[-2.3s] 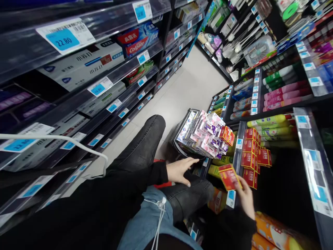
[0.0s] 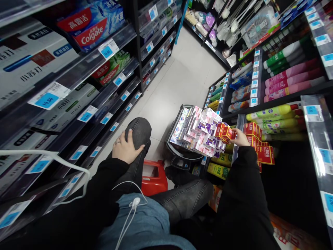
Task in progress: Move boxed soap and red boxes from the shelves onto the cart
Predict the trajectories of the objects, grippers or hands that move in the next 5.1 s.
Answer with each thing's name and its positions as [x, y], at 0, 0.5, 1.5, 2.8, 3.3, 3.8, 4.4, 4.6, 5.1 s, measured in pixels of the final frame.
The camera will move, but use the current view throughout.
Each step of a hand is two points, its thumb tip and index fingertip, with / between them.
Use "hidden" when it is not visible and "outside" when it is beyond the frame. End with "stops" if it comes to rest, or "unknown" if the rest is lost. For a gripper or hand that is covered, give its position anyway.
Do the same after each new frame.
red soap box with yellow edges: [267, 154] [267, 154] [268, 148] [214, 160] [195, 171] [168, 170] [175, 173] [181, 178] [177, 177]
left hand: [142, 144]/[129, 130] [142, 144]/[129, 130] [142, 144]/[130, 129] [142, 144]/[129, 129] [146, 151]/[143, 135] [170, 174]/[169, 161] [174, 179]/[172, 168] [178, 183]/[176, 174] [178, 181]/[175, 174]
right hand: [229, 140]/[230, 131] [228, 139]/[230, 130] [273, 151]/[269, 148] [212, 166]/[216, 156] [202, 171]/[193, 168] [164, 177]/[174, 164] [178, 178]/[179, 168] [184, 180]/[184, 170] [179, 186]/[182, 168]

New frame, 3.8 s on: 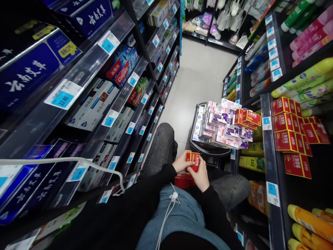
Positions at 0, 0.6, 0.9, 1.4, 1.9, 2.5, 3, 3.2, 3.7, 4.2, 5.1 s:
red soap box with yellow edges: [193, 161] [198, 162] [203, 165] [200, 164] [202, 176] [207, 175] [216, 167] [251, 145] [262, 112] [241, 130] [212, 129]
left hand: [194, 163]/[192, 153] [196, 166]/[194, 158] [200, 168]/[198, 162] [200, 167]/[197, 163] [200, 177]/[205, 171] [204, 175]/[207, 171] unknown
right hand: [189, 166]/[197, 156] [201, 166]/[202, 158] [206, 167]/[205, 158] [203, 173]/[202, 156] [201, 181]/[202, 166] [203, 183]/[204, 166] [216, 175]/[217, 160] [247, 154]/[253, 139] [260, 121]/[262, 107] [237, 126]/[239, 125] [247, 122]/[250, 112]

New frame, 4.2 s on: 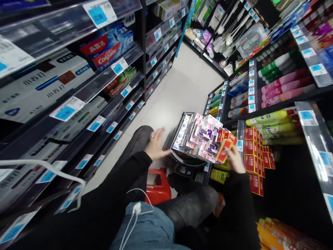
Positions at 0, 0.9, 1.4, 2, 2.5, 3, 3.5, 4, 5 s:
red soap box with yellow edges: [225, 151] [200, 148] [194, 155] [194, 155] [191, 155] [225, 134] stops
left hand: [172, 150]/[167, 129] [200, 143]/[204, 143] [194, 154]/[203, 145] [194, 155]/[200, 147] [188, 154]/[194, 147] [227, 147]/[226, 126] [225, 145]/[227, 128] [225, 144]/[226, 126] [225, 145]/[228, 123]
right hand: [224, 147]/[224, 146] [228, 142]/[230, 134] [229, 137]/[237, 141] [228, 137]/[235, 140] [229, 136]/[236, 141] [229, 136]/[235, 140] [231, 135]/[233, 139] unknown

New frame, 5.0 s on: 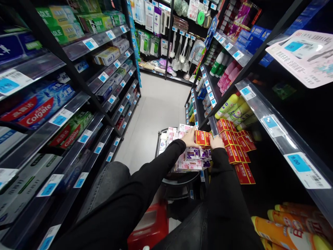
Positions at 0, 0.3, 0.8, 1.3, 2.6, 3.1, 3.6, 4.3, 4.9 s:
red soap box with yellow edges: [245, 174] [244, 172] [225, 194] [204, 177] [210, 138] [210, 138] [210, 138] [213, 133] [209, 139]
left hand: [200, 148]/[196, 126] [186, 157]/[181, 142] [206, 223]/[205, 175] [200, 200]/[195, 168] [118, 190]/[99, 183] [135, 190]/[132, 177] unknown
right hand: [211, 136]/[215, 138] [245, 165]/[256, 170] [234, 191]/[228, 184] [205, 186]/[201, 166] [213, 141]/[215, 128] [193, 212]/[198, 208] [199, 221]/[203, 217] [213, 141]/[212, 127] [201, 151]/[207, 138]

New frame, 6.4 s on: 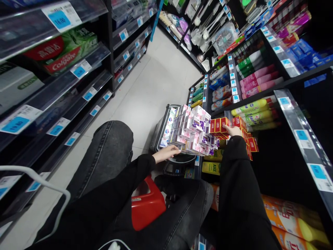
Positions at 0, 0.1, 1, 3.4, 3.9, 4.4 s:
left hand: [182, 151]/[178, 152] [181, 152]/[178, 152] [182, 154]/[177, 154] [176, 156]/[171, 155] stops

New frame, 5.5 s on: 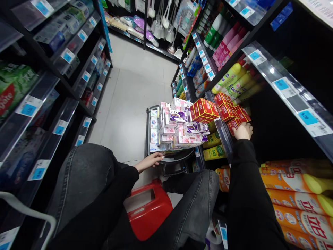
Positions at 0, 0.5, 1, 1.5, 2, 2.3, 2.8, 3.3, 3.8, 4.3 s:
red soap box with yellow edges: [235, 126] [236, 129] [266, 161] [247, 148] [219, 162] [230, 149] [217, 104] [217, 102] [220, 100] [220, 100]
right hand: [233, 129]/[241, 124] [236, 134]/[240, 127] [256, 152]/[252, 145] [263, 152]/[236, 141] [211, 176]/[220, 151] [226, 158]/[236, 137] [219, 113]/[217, 99] [214, 114]/[213, 102] [226, 108]/[227, 98] unknown

